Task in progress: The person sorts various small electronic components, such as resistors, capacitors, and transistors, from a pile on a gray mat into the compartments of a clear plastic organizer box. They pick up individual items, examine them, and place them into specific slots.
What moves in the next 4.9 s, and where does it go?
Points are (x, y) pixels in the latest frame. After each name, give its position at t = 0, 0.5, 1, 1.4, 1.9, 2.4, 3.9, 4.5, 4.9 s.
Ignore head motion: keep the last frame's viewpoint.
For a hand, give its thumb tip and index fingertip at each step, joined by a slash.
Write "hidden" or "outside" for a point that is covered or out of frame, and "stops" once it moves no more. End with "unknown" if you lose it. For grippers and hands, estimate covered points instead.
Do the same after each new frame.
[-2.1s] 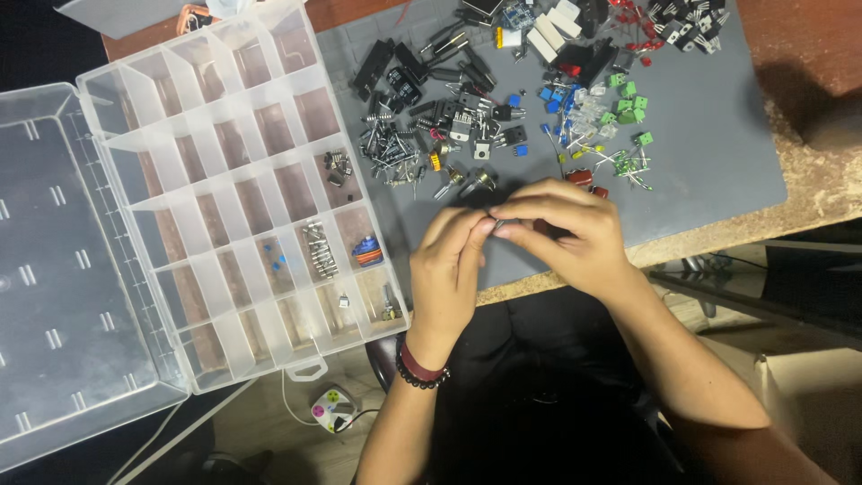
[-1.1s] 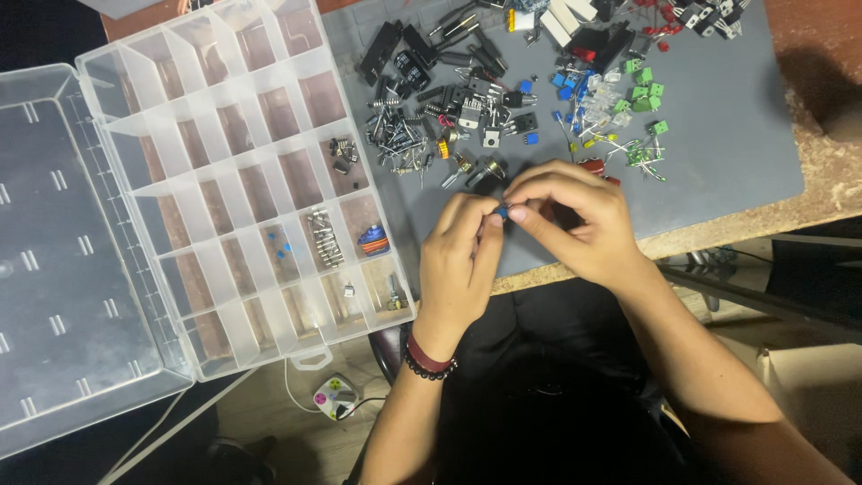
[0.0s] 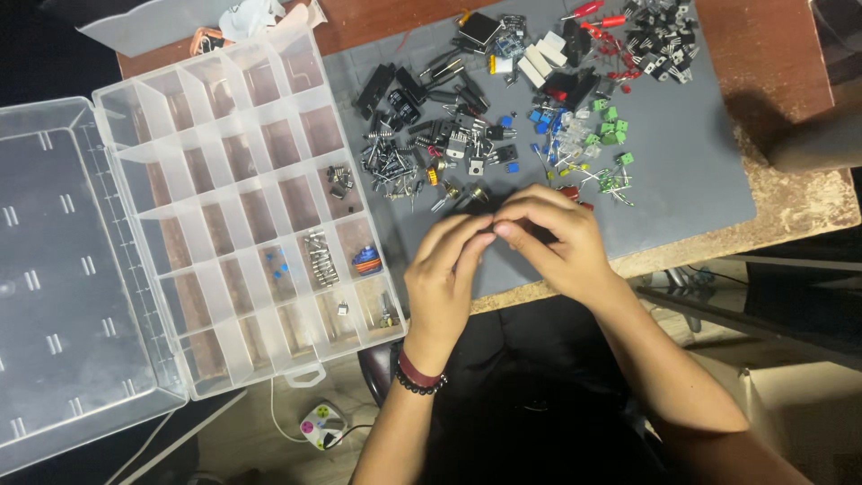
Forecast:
small blue and black switch: (493, 226) (490, 235) (486, 235) (419, 215) (346, 194) stops
left hand: (488, 237)/(492, 221) (481, 233)/(487, 237) (485, 236)/(492, 244) (467, 256)/(475, 265) (484, 250)/(462, 278) (483, 249)/(467, 275) (481, 247)/(509, 223) (483, 260)/(494, 269) (485, 260)/(506, 246)
right hand: (497, 222)/(492, 223) (492, 236)/(489, 223) (490, 241)/(487, 230) (379, 193)/(372, 197) (421, 131)/(422, 121) (520, 108)/(525, 118) (517, 234)/(507, 230) (355, 202)/(351, 206) (335, 137)/(323, 140)

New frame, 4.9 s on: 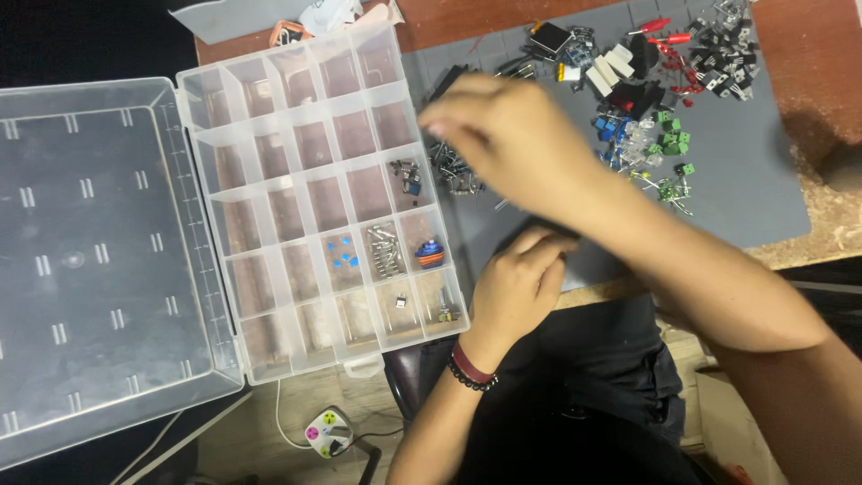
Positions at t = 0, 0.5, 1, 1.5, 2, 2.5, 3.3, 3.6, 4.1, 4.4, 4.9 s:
left hand: (552, 258)/(574, 245) (554, 256)/(575, 247) (554, 257)/(575, 250) (555, 255)/(575, 248) (553, 256)/(576, 249) (541, 235)/(564, 213) (561, 228)/(569, 220) (568, 238)/(577, 234) (547, 254)/(548, 268) (542, 258)/(545, 263) (556, 250)/(569, 256)
right hand: (436, 125)/(423, 126) (588, 93)/(589, 75) (585, 95)/(586, 80) (604, 72)/(597, 71) (590, 76)/(582, 68) (614, 119)/(628, 151) (567, 236)/(576, 214) (573, 232)/(575, 228) (476, 183)/(482, 191) (423, 181)/(415, 165) (581, 107)/(580, 90)

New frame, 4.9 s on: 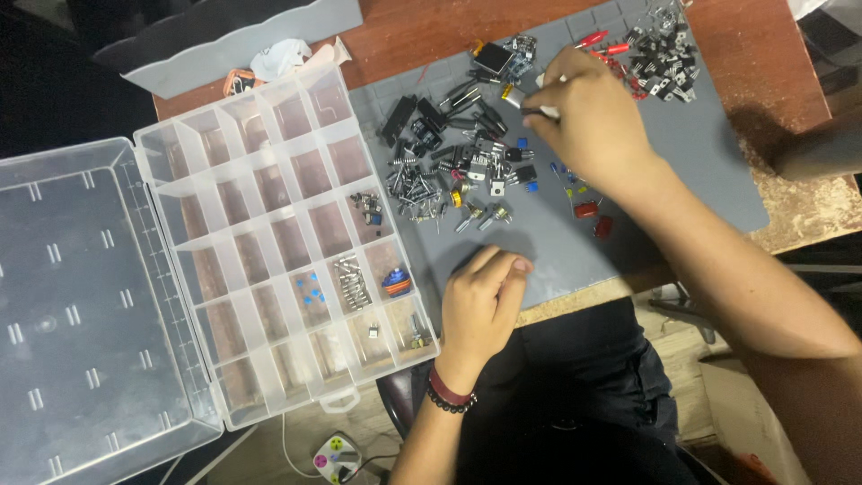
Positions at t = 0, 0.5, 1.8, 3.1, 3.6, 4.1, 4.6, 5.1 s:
tiny dark push button: hidden (548, 106) (527, 247) (375, 222) hidden hidden hidden hidden
left hand: (514, 269)/(528, 272) (515, 260)/(528, 266) (509, 257)/(523, 240) (482, 271)/(484, 291) (496, 262)/(505, 279) (500, 261)/(510, 278) (499, 246)/(505, 236) (510, 250)/(516, 247)
right hand: (529, 123)/(526, 107) (558, 109)/(557, 107) (531, 247)/(529, 245) (379, 220)/(382, 227) (496, 137)/(493, 132) (539, 122)/(541, 129) (517, 243)/(515, 237) (521, 249)/(524, 245)

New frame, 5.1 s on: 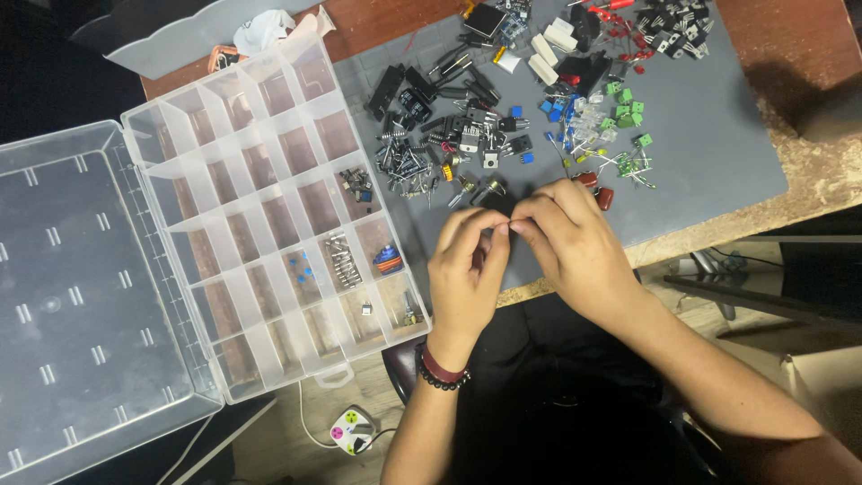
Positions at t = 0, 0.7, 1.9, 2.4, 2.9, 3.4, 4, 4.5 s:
tiny black component: (509, 221) (518, 220) (483, 213) (351, 187) hidden hidden hidden hidden
small black switch with legs: hidden hidden hidden hidden hidden (539, 78) (504, 213) (516, 218)
left hand: (501, 224)/(507, 221) (508, 224)/(515, 216) (473, 223)/(472, 216) (500, 234)/(498, 246) (497, 239)/(499, 245) (499, 239)/(503, 247) (501, 227)/(502, 204) (503, 222)/(501, 202)
right hand: (514, 223)/(517, 218) (523, 218)/(525, 216) (491, 202)/(490, 204) (357, 189)/(363, 187) (519, 66)/(520, 63) (550, 90)/(534, 69) (501, 221)/(505, 209) (517, 214)/(520, 222)

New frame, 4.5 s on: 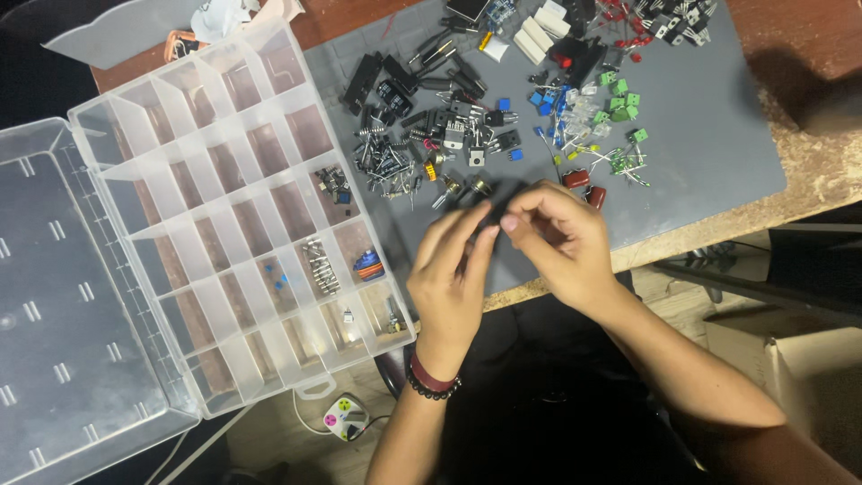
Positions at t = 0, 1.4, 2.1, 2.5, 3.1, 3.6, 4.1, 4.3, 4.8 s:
small black switch with legs: (504, 220) (488, 217) (494, 221) (483, 228) hidden hidden hidden hidden hidden
left hand: (490, 226)/(488, 205) (475, 219)/(482, 213) (482, 222)/(485, 220) (479, 227)/(483, 240) (491, 244)/(489, 262) (486, 242)/(490, 249) (490, 239)/(495, 249) stops
right hand: (504, 216)/(508, 225) (502, 224)/(513, 182) (506, 230)/(513, 211) (491, 233)/(487, 221) (305, 214)/(286, 202) (575, 30)/(554, 16) (567, 84)/(530, 73) (564, 81)/(543, 82) (541, 84)/(536, 87)

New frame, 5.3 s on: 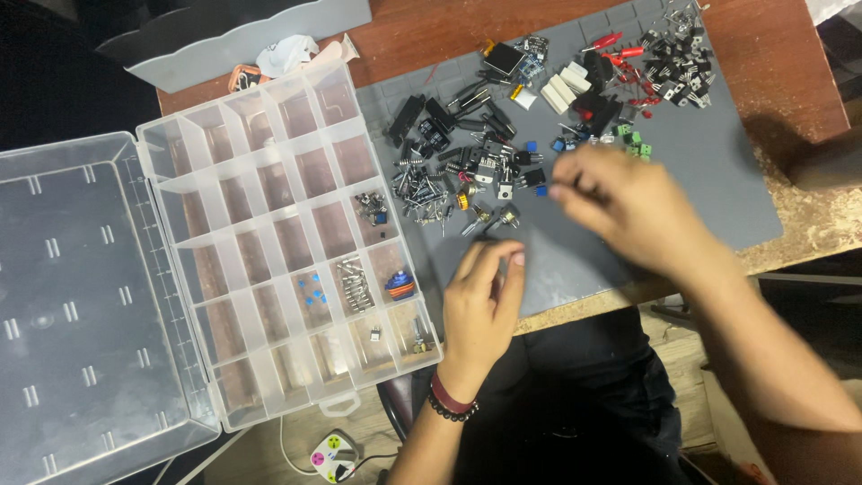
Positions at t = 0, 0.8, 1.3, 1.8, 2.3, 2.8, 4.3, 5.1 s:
small black tactile button: (552, 186) (522, 246) (520, 246) hidden hidden hidden hidden hidden
small dark component: hidden hidden hidden hidden hidden hidden (514, 237) (497, 243)
left hand: (515, 259)/(523, 252) (510, 253)/(520, 242) (511, 255)/(525, 237) (513, 270)/(516, 262) (522, 261)/(531, 264) (531, 271)/(542, 265) (507, 247)/(517, 236) (495, 244)/(498, 212)
right hand: (553, 199)/(557, 187) (529, 247)/(527, 248) (525, 246)/(519, 240) (460, 239)/(452, 232) (423, 181)/(416, 161) (593, 124)/(582, 122) (511, 241)/(505, 241) (510, 245)/(498, 235)

